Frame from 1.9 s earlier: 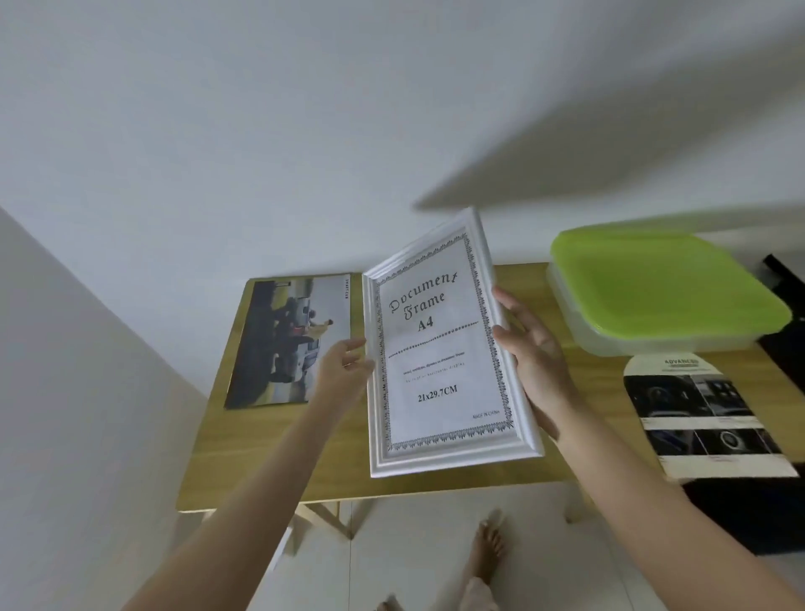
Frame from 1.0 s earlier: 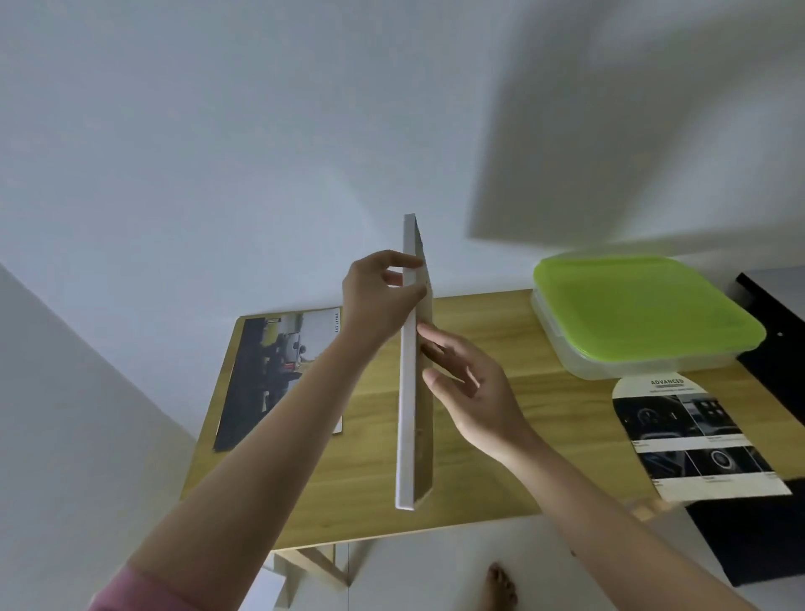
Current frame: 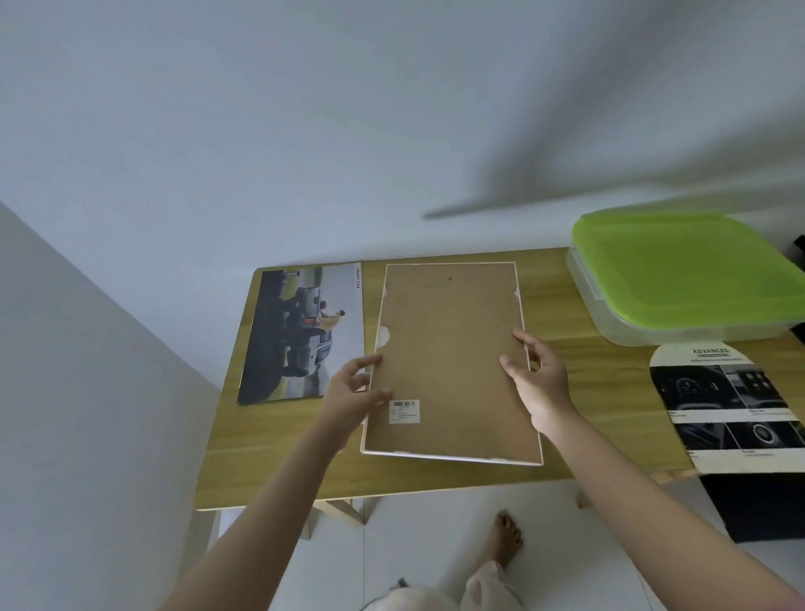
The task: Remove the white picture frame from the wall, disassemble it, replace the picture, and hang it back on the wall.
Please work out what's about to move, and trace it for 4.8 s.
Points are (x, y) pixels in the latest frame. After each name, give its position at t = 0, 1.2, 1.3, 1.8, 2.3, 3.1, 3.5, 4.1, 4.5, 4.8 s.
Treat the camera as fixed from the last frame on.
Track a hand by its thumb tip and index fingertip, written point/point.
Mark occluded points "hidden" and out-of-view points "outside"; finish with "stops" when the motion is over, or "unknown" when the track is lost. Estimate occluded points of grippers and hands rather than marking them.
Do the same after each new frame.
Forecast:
white A4 picture frame: (452, 357) (448, 370) (448, 370) (447, 375) (447, 374) (413, 360) stops
brown backing board: (452, 357) (449, 370) (449, 370) (449, 374) (449, 369) (423, 351) (421, 345) (535, 346) (557, 348) (557, 346)
left hand: (390, 392)/(383, 361) (405, 415)/(388, 364) (401, 407)/(389, 366) (385, 396)/(388, 370) (391, 394)/(389, 368) (365, 381)/(362, 356) (362, 367)/(359, 340) (485, 368)/(471, 346) (525, 391)/(506, 368) (539, 410)/(509, 373)
right hand: (503, 360)/(512, 332) (492, 472)/(514, 384) (489, 468)/(515, 384) (491, 455)/(516, 380) (484, 455)/(521, 379) (458, 412)/(494, 362) (462, 403)/(489, 356) (569, 395)/(593, 351) (590, 395)/(609, 357) (585, 396)/(605, 356)

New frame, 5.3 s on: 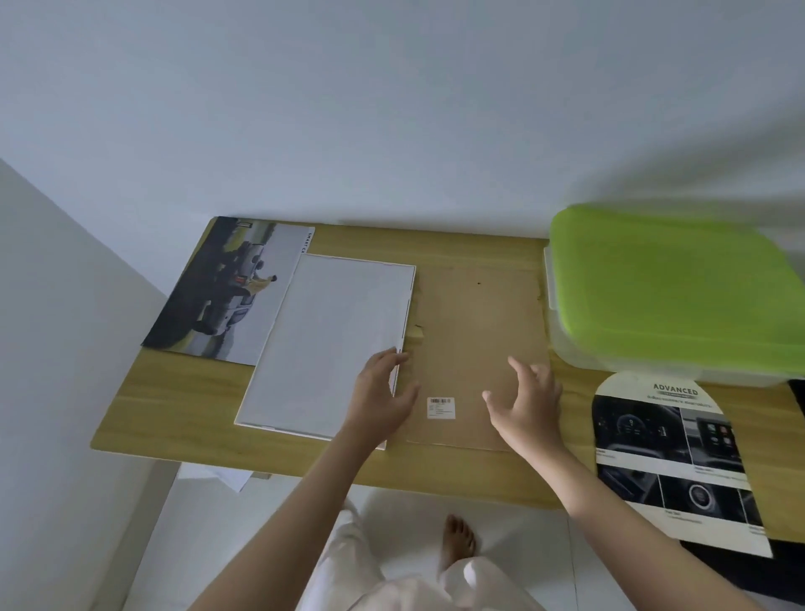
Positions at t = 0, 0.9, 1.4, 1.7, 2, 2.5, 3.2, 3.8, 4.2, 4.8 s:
white paper insert sheet: (335, 343) (341, 346) (322, 338) (315, 334) (304, 328) (285, 294) (597, 502) outside outside outside
left hand: (416, 380)/(405, 351) (269, 412)/(283, 349) (271, 411)/(283, 348) (269, 412)/(278, 350) (267, 408)/(276, 352) (262, 375)/(265, 352) (456, 380)/(474, 370) (597, 443)/(584, 398) (607, 440)/(580, 383) (603, 428)/(572, 380)
right hand: (487, 392)/(511, 359) (375, 316)/(402, 280) (390, 307)/(377, 293) (403, 301)/(386, 286) (404, 295)/(393, 275) (429, 274)/(426, 248) (754, 491)/(767, 480) outside outside outside

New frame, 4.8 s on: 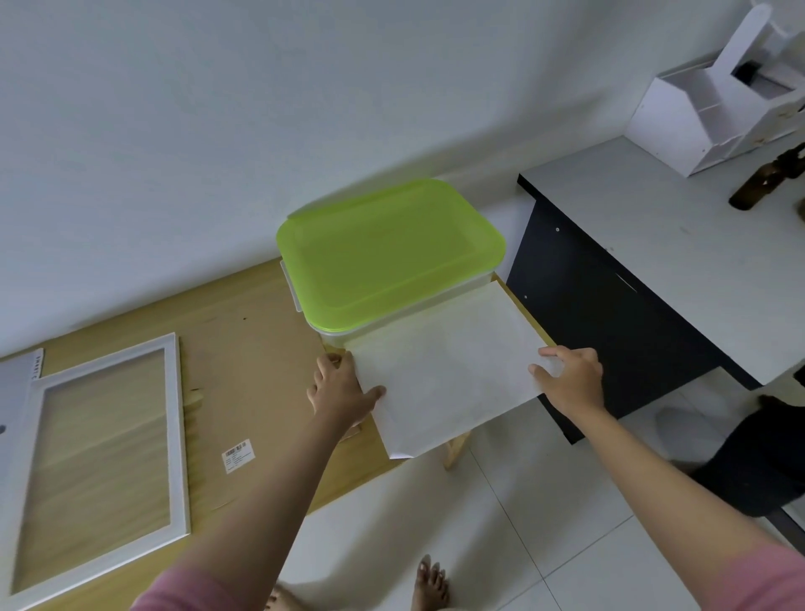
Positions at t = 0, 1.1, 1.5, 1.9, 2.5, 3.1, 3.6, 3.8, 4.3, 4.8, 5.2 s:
double-sided car picture: (15, 403) (15, 403) (14, 456) outside outside outside (86, 465) (99, 471) (95, 465) (82, 470) (66, 475)
left hand: (385, 386)/(352, 360) outside outside outside outside outside outside outside/(0, 564) (10, 575)/(10, 551) (19, 579)/(10, 551) (21, 578)/(13, 551)
right hand: (533, 365)/(542, 353) outside/(7, 424) outside/(8, 445) outside/(1, 450) outside outside (130, 431)/(142, 404) (159, 438)/(171, 413) (159, 440)/(179, 408) stops

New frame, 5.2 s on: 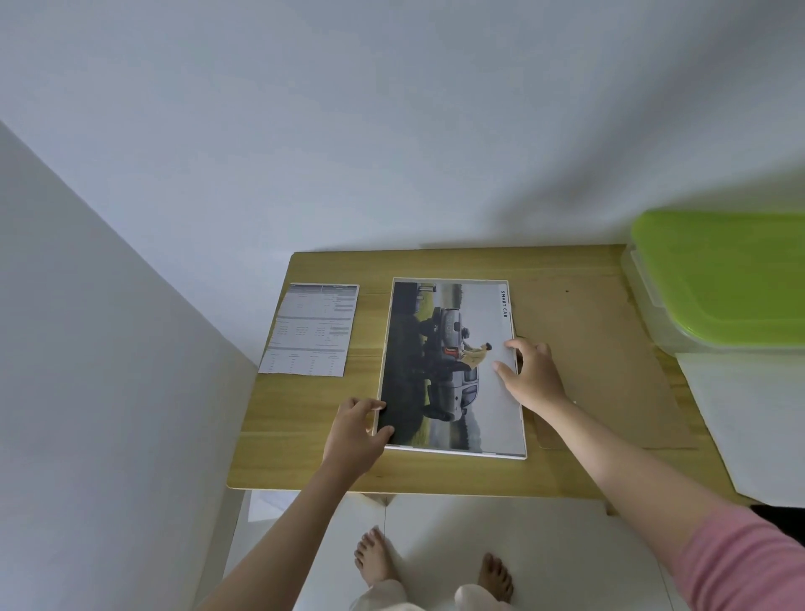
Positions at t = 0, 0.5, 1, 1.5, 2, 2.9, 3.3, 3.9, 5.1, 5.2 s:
brown backing board: (592, 359) (592, 359) (578, 359) (588, 366) (527, 355) (448, 362) (447, 362) (446, 361) (440, 353) (440, 353)
left hand: (393, 424)/(384, 401) (487, 405)/(475, 392) (577, 420)/(548, 395) (571, 436)/(554, 400) (486, 426)/(474, 391) (390, 419)/(382, 390) (392, 420)/(383, 394) (393, 426)/(383, 403) (402, 433)/(381, 399) (402, 432)/(381, 398)
right hand: (495, 362)/(506, 344) (570, 373)/(578, 358) (641, 401)/(654, 380) (653, 387)/(668, 376) (593, 386)/(604, 370) (495, 396)/(505, 374) (490, 412)/(505, 376) (495, 428)/(504, 376) (481, 420)/(502, 372) (485, 421)/(502, 372)

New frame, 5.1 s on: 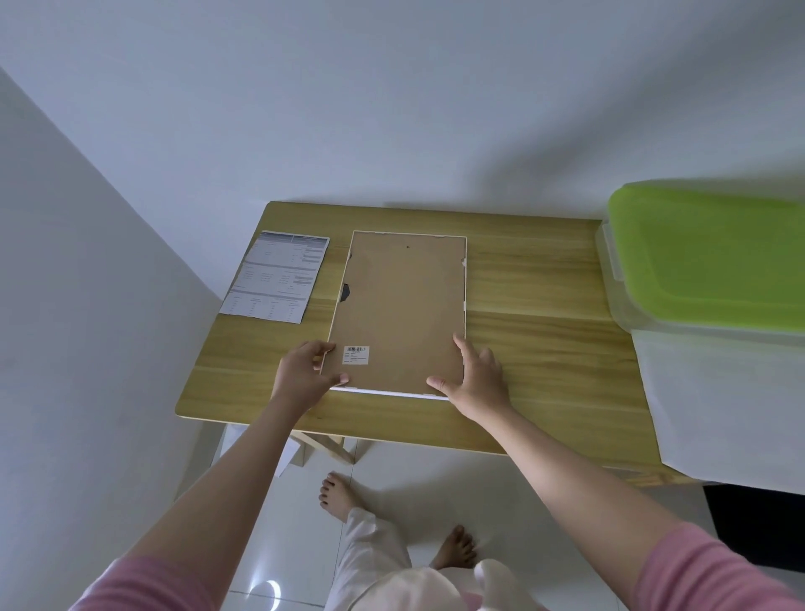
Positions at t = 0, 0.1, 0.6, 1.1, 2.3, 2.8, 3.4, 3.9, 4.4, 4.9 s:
white A4 picture frame: (401, 311) (402, 312) (403, 312) (401, 312) (448, 130) (451, 137) outside outside outside outside
double-sided car picture: hidden hidden hidden hidden hidden (451, 137) outside outside outside outside
left hand: (349, 380)/(334, 347) (349, 379)/(334, 347) (339, 379)/(333, 346) (335, 378)/(334, 344) (423, 286)/(426, 234) (389, 228)/(367, 200) (421, 103)/(431, 38) outside outside outside
right hand: (427, 375)/(455, 333) (431, 377)/(456, 333) (449, 377)/(455, 338) (438, 367)/(454, 315) (415, 166)/(466, 64) (558, 179)/(559, 95) (746, 4)/outside outside outside outside

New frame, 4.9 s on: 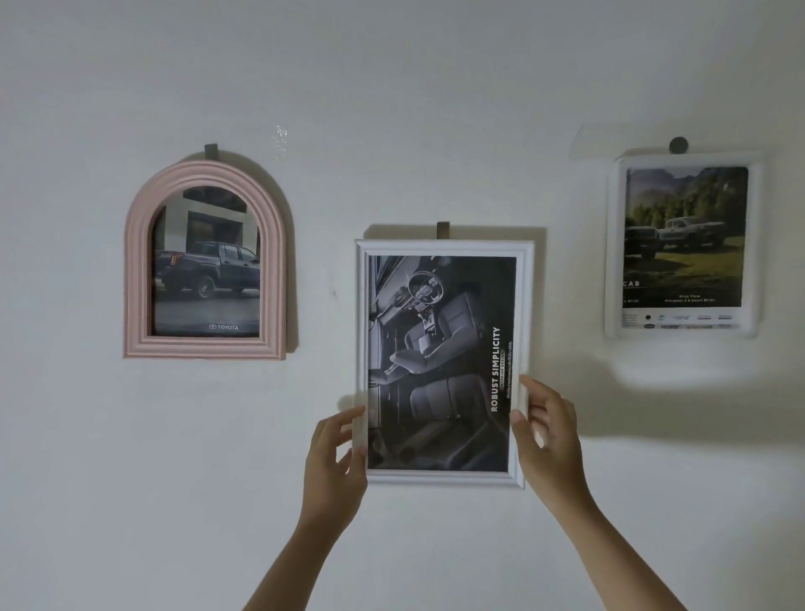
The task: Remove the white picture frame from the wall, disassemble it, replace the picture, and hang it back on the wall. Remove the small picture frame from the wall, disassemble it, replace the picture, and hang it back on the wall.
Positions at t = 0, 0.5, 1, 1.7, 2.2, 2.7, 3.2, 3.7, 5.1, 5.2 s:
small white rounded picture frame: (683, 246) (683, 246) (683, 246) (663, 244) (660, 265) outside outside outside outside outside
left hand: (366, 442)/(368, 413) (364, 446)/(367, 410) (466, 374)/(463, 347) (619, 300)/(627, 259) (617, 330)/(635, 282) outside outside outside outside outside
right hand: (512, 413)/(518, 378) (508, 422)/(518, 383) (615, 368)/(623, 335) (733, 302)/(733, 266) (759, 324)/(762, 279) outside outside outside outside outside

